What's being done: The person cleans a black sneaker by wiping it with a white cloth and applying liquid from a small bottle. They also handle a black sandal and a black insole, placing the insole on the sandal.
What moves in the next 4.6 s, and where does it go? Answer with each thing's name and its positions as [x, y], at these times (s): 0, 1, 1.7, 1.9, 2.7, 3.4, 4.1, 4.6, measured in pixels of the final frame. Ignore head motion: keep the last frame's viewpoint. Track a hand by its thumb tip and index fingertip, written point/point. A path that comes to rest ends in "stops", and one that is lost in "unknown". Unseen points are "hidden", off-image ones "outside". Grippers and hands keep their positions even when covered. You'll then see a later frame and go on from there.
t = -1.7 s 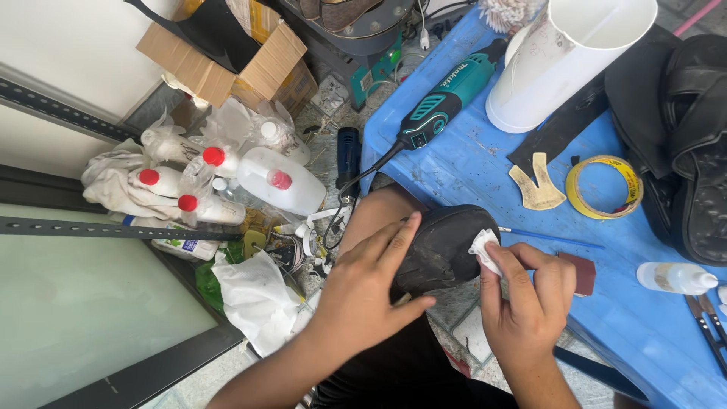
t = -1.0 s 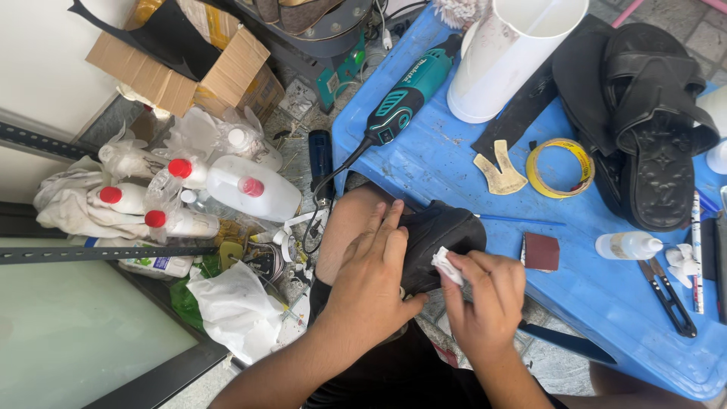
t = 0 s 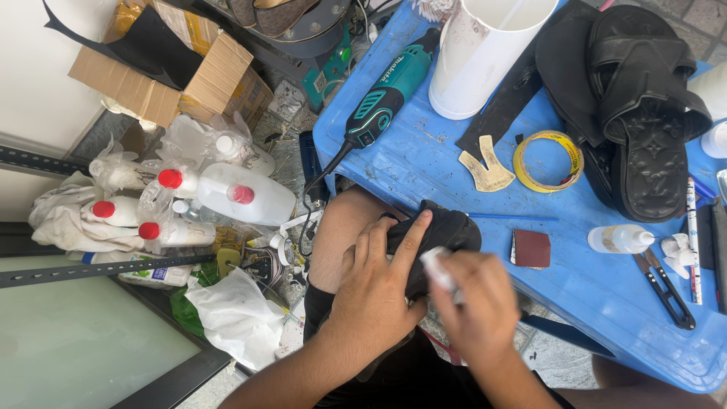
black sneaker with white stripes: [418, 259] [419, 259] [434, 261] [432, 264] [430, 262] [426, 267] [412, 280] [413, 275]
small crumpled white wiping cloth: [438, 269] [449, 271] [447, 279] [489, 241] [482, 241] [489, 255] [465, 285] [444, 294]
right hand: [435, 266]/[448, 254] [436, 274]/[452, 261] [445, 274]/[459, 262] [476, 243]/[485, 239] [470, 246]/[478, 240] [480, 260]/[488, 252] [457, 285]/[468, 277] [443, 295]/[457, 285]

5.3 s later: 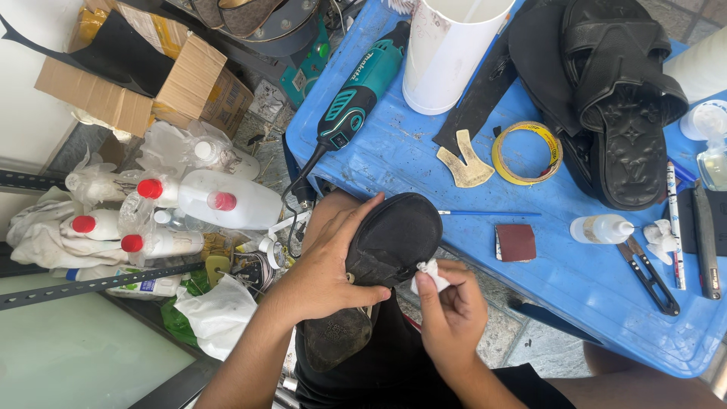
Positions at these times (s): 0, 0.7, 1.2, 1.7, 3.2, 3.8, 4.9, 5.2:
black sneaker with white stripes: [373, 267] [390, 269] [398, 269] [399, 271] [377, 262] [403, 336] [428, 325] [424, 329]
small crumpled white wiping cloth: [429, 276] [451, 225] [454, 226] [450, 244] [404, 280] [469, 341] [458, 325] [441, 311]
left hand: [386, 298]/[378, 193] [393, 308]/[379, 223] [401, 311]/[390, 234] [399, 311]/[395, 231] [382, 312]/[331, 244] [374, 334]/[414, 296] [419, 293]/[419, 281] [421, 294]/[410, 289]
right hand: [424, 279]/[429, 273] [445, 229]/[438, 224] [448, 230]/[441, 227] [443, 238]/[443, 233] [420, 285]/[405, 270] [470, 344]/[479, 333] [470, 342]/[465, 320] [442, 321]/[443, 303]

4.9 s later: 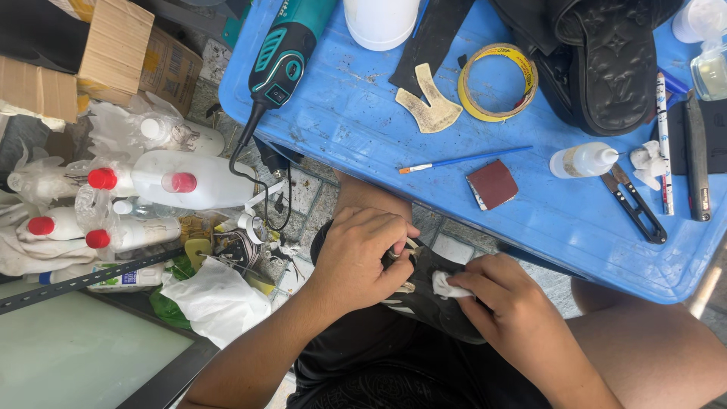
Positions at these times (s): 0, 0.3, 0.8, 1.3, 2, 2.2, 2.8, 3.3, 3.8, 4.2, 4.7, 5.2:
black sneaker with white stripes: [416, 290] [411, 294] [406, 294] [406, 292] [406, 282] [401, 287] [404, 277] [412, 267] [417, 273] [412, 278] [402, 289] [400, 290]
small crumpled white wiping cloth: [449, 285] [429, 272] [425, 273] [426, 271] [443, 297] [423, 291] [416, 274] [457, 293] [478, 288] [471, 295] [420, 258] [420, 252]
left hand: [404, 257]/[401, 245] [406, 258]/[392, 254] [402, 257]/[388, 251] [402, 255]/[390, 248] [400, 245]/[380, 238] [406, 247]/[390, 243] [405, 244]/[390, 239] [401, 236]/[396, 224] [410, 273]/[402, 239] [403, 255]/[404, 242] [398, 253]/[395, 239] [404, 250]/[394, 244]
right hand: [462, 301]/[455, 279] [432, 283]/[430, 264] [432, 285]/[427, 265] [435, 287]/[427, 265] [451, 309]/[442, 289] [429, 302]/[422, 283] [417, 287]/[416, 269] [461, 307]/[457, 288] [473, 295]/[474, 277] [464, 303]/[466, 281] [417, 265]/[416, 250] [414, 253]/[424, 249]

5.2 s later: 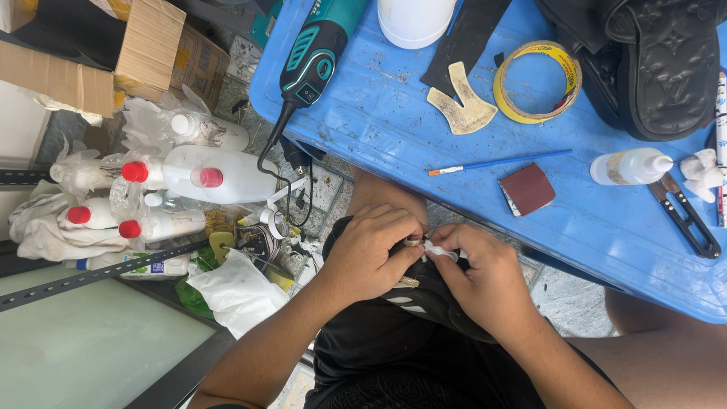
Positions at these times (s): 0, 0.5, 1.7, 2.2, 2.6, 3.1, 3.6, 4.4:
black sneaker with white stripes: [418, 289] [410, 287] [415, 285] [405, 284] [413, 283] [417, 286] [410, 281] [445, 287]
small crumpled white wiping cloth: [438, 251] [418, 266] [443, 252] [414, 276] [440, 258] [428, 265] [431, 261] [486, 269]
left hand: [422, 248]/[412, 243] [413, 243]/[410, 240] [420, 247]/[420, 241] [411, 232]/[412, 234] [414, 243]/[415, 233] [414, 278]/[415, 236] [410, 269]/[403, 245] [393, 275]/[389, 209]
right hand: [432, 252]/[442, 248] [419, 272]/[426, 268] [434, 253]/[447, 254] [417, 282]/[419, 280] [434, 263]/[440, 262] [436, 279]/[431, 266] [432, 287]/[435, 260] [479, 316]/[471, 257]

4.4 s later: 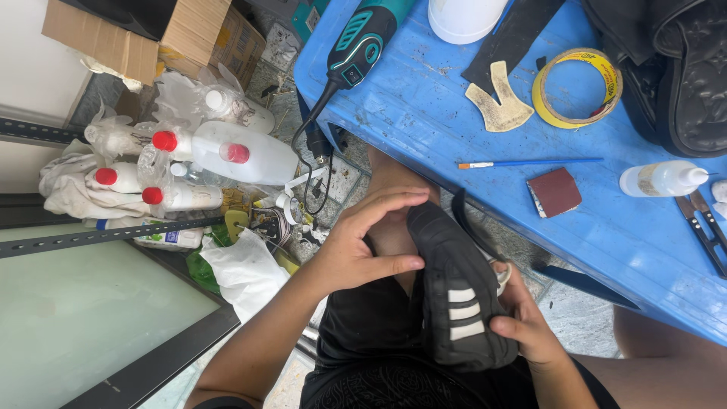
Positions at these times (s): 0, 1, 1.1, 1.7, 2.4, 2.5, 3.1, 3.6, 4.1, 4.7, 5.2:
black sneaker with white stripes: [460, 290] [449, 286] [443, 286] [441, 277] [439, 268] [439, 269] [439, 262] [441, 263] [437, 259] stops
small crumpled white wiping cloth: [502, 276] [487, 278] [485, 281] [468, 260] [461, 262] [459, 260] [451, 263] [451, 260] [444, 262] [449, 255] [454, 264]
left hand: [418, 265]/[422, 200] [396, 232]/[410, 187] [393, 225]/[410, 193] [450, 260]/[437, 243] [438, 246]/[427, 243] [440, 248]/[425, 244] [437, 241]/[426, 239] stops
right hand: [493, 320]/[488, 264] [483, 309]/[474, 269] [475, 310]/[473, 271] [435, 295]/[466, 248] [467, 281]/[473, 265] [462, 276]/[471, 263] [444, 273]/[452, 259] [443, 259]/[450, 249] [440, 267]/[443, 255] [441, 263]/[450, 247] [455, 273]/[459, 265]

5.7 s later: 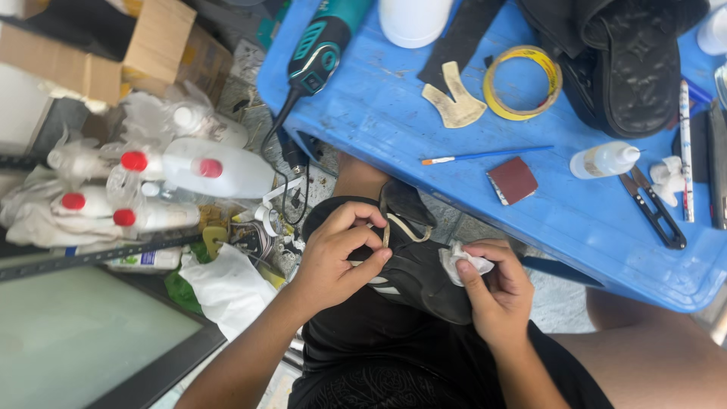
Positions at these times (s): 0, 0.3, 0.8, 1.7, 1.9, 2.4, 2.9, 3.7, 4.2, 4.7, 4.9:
black sneaker with white stripes: [407, 270] [387, 295] [386, 278] [381, 278] [385, 279] [302, 242] [215, 238] [273, 293] [290, 297] [312, 298] [311, 292]
small crumpled white wiping cloth: [463, 262] [428, 276] [444, 302] [422, 294] [511, 285] outside [684, 143] [673, 177] stops
left hand: [390, 253]/[378, 250] [397, 286]/[402, 261] [403, 259]/[404, 243] [400, 255]/[404, 243] [395, 325]/[410, 241] [312, 267]/[265, 193] [230, 235]/[166, 222] [291, 277]/[260, 264] [304, 283]/[287, 259] [301, 263]/[297, 245] [296, 264]/[297, 238]
right hand: [457, 264]/[462, 250] [414, 279]/[423, 265] [458, 314]/[439, 300] [432, 305]/[418, 292] [516, 299]/[513, 283] outside [687, 160]/[696, 151] outside outside [646, 228]/[706, 212] [577, 219]/[627, 198]

